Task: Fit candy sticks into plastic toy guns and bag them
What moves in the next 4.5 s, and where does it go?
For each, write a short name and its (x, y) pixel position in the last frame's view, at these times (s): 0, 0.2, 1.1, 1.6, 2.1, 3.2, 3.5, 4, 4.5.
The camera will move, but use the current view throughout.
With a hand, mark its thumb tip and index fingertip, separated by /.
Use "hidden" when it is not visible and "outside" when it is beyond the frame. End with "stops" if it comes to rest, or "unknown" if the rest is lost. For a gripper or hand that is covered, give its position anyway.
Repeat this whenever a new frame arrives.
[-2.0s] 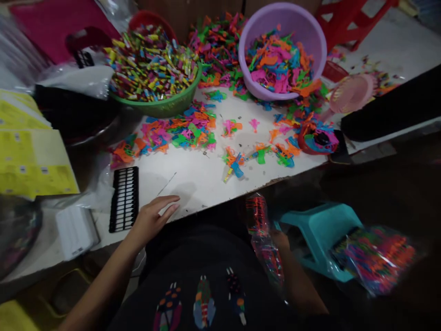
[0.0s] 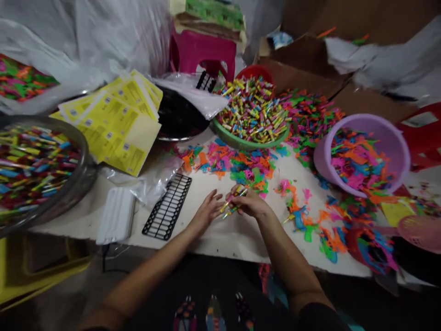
bunch of candy sticks: (232, 202) (222, 209) (225, 211) (221, 212) (221, 217) (213, 209) (218, 210) (221, 218) (227, 218)
left hand: (218, 202)/(219, 191) (231, 218)/(232, 206) (224, 213)/(224, 206) (223, 209)/(222, 202) (224, 207)/(225, 206) (227, 214)/(220, 205) (231, 217)/(226, 212) (233, 222)/(229, 216) (237, 219)/(233, 219)
right hand: (233, 198)/(233, 192) (221, 199)/(220, 202) (234, 198)/(225, 199) (225, 208)/(219, 197) (220, 228)/(221, 196) (239, 214)/(239, 215) (241, 205)/(240, 208) (234, 211)/(234, 212) (273, 197)/(271, 187)

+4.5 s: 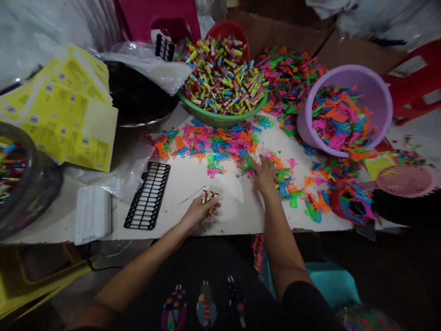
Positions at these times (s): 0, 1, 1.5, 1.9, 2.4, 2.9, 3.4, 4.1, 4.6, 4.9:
bunch of candy sticks: (209, 200) (204, 196) (209, 198) (202, 195) (208, 187) (204, 192) (207, 199) (202, 193) stops
green toy gun: (249, 165) (223, 188) (247, 189) (271, 197) stops
orange toy gun: hidden hidden hidden hidden (218, 185) (221, 187) (221, 193) (266, 163) stops
green toy gun: hidden hidden hidden hidden (242, 168) (242, 168) (242, 168) (242, 168) (228, 183) (230, 183)
left hand: (218, 199)/(215, 199) (214, 199)/(212, 192) (215, 197)/(215, 192) (209, 193)/(212, 191) (214, 189)/(215, 182) (213, 191)/(213, 188) (216, 201)/(217, 204) (207, 191)/(211, 194) (209, 195)/(212, 192) (213, 198)/(212, 194)
right hand: (257, 172)/(254, 163) (219, 183)/(215, 185) (243, 181)/(245, 189) (261, 161)/(263, 154) (225, 179)/(226, 180) (217, 187)/(213, 188) (219, 187)/(216, 192) (262, 169)/(263, 161) (227, 187)/(233, 184) (226, 188)/(233, 181)

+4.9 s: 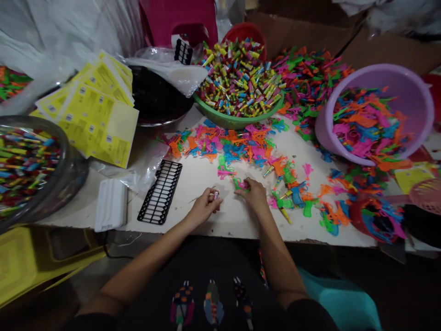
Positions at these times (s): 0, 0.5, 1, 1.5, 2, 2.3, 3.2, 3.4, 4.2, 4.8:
bunch of candy sticks: (213, 195) (218, 196) (218, 199) (220, 201) (214, 195) (195, 190) (196, 189) (201, 191) hidden hidden
green toy gun: (240, 185) (230, 194) (229, 199) (230, 198) hidden hidden hidden hidden hidden hidden
green toy gun: hidden hidden hidden hidden (226, 168) (216, 181) (219, 177) (214, 181) (251, 180) hidden
left hand: (222, 199)/(221, 194) (220, 198)/(224, 201) (221, 201)/(220, 210) (224, 203)/(224, 211) (220, 200)/(216, 191) (205, 189)/(201, 183) (204, 190)/(201, 185) (208, 193)/(207, 186) (227, 197)/(226, 183) (214, 189)/(216, 181)
right hand: (235, 190)/(242, 183) (230, 188)/(227, 189) (229, 192)/(225, 193) (228, 191)/(225, 194) (237, 173)/(242, 167) (217, 188)/(218, 187) (218, 182)/(216, 183) (217, 182)/(215, 188) (253, 181)/(253, 189) (259, 82)/(272, 72)

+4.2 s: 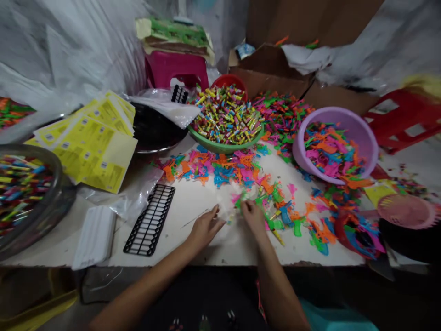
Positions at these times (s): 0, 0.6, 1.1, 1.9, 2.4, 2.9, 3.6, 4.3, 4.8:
bunch of candy sticks: hidden hidden (242, 114) (209, 213) (204, 216) (205, 222) (204, 221) (198, 221) (196, 219)
left hand: (219, 219)/(219, 205) (206, 212)/(209, 203) (208, 211)/(211, 206) (214, 219)/(209, 205) (204, 213)/(201, 211) (212, 233)/(211, 222) (210, 230)/(209, 220) (205, 217)/(204, 217) (202, 215)/(200, 213)
right hand: (244, 201)/(244, 210) (243, 117)/(253, 110) (236, 111)/(243, 113) (219, 201)/(214, 205) (219, 198)/(214, 209) (206, 212)/(207, 215) (217, 206)/(217, 206) (210, 220)/(208, 219) (224, 203)/(220, 201)

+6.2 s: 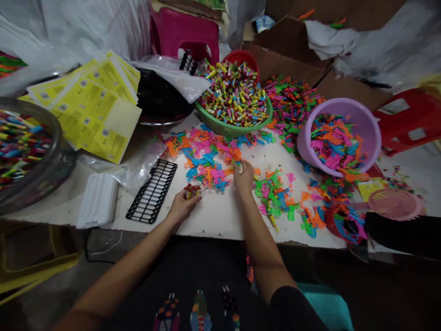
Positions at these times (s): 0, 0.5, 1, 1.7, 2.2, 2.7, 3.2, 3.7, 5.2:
bunch of candy sticks: (192, 191) (196, 180) (195, 201) (205, 213) (207, 219) (197, 200) (189, 197) (194, 199) (201, 203)
green and orange toy gun: hidden (241, 174) (228, 197) (224, 202) (225, 205) hidden hidden hidden hidden
pink toy gun: hidden hidden hidden hidden hidden (216, 180) (209, 188) (213, 194) (217, 193)
left hand: (202, 195)/(199, 188) (206, 182)/(201, 177) (206, 206)/(204, 201) (215, 218)/(216, 208) (216, 225)/(219, 216) (208, 204)/(204, 198) (200, 198)/(195, 192) (208, 203)/(204, 194) (210, 206)/(209, 195)
right hand: (233, 165)/(236, 160) (242, 172)/(245, 168) (224, 200)/(227, 195) (223, 197)/(218, 197) (220, 201)/(215, 199) (244, 181)/(252, 177) (211, 195)/(205, 190) (211, 196)/(213, 205) (219, 195)/(217, 201)

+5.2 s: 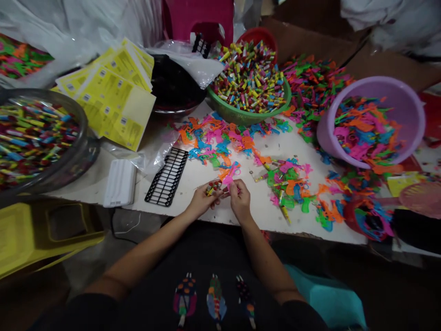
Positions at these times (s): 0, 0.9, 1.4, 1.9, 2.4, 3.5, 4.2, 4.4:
bunch of candy sticks: (214, 189) (213, 189) (213, 187) (218, 194) (212, 186) (218, 191) (225, 195) (205, 181)
blue toy gun: hidden (234, 168) (232, 179) (234, 183) (282, 178) hidden hidden hidden
orange toy gun: hidden hidden hidden hidden (253, 152) (245, 186) (239, 187) (286, 177)
left hand: (223, 192)/(221, 182) (221, 189)/(218, 189) (222, 189)/(220, 183) (227, 198)/(228, 188) (219, 187)/(219, 183) (226, 191)/(226, 190) (232, 197)/(233, 188) (214, 181)/(212, 176)
right hand: (232, 182)/(230, 188) (258, 166)/(258, 157) (230, 178)/(230, 181) (229, 179)/(228, 182) (254, 153)/(260, 147) (239, 181)/(233, 181) (241, 181)/(238, 191) (276, 167)/(281, 173)

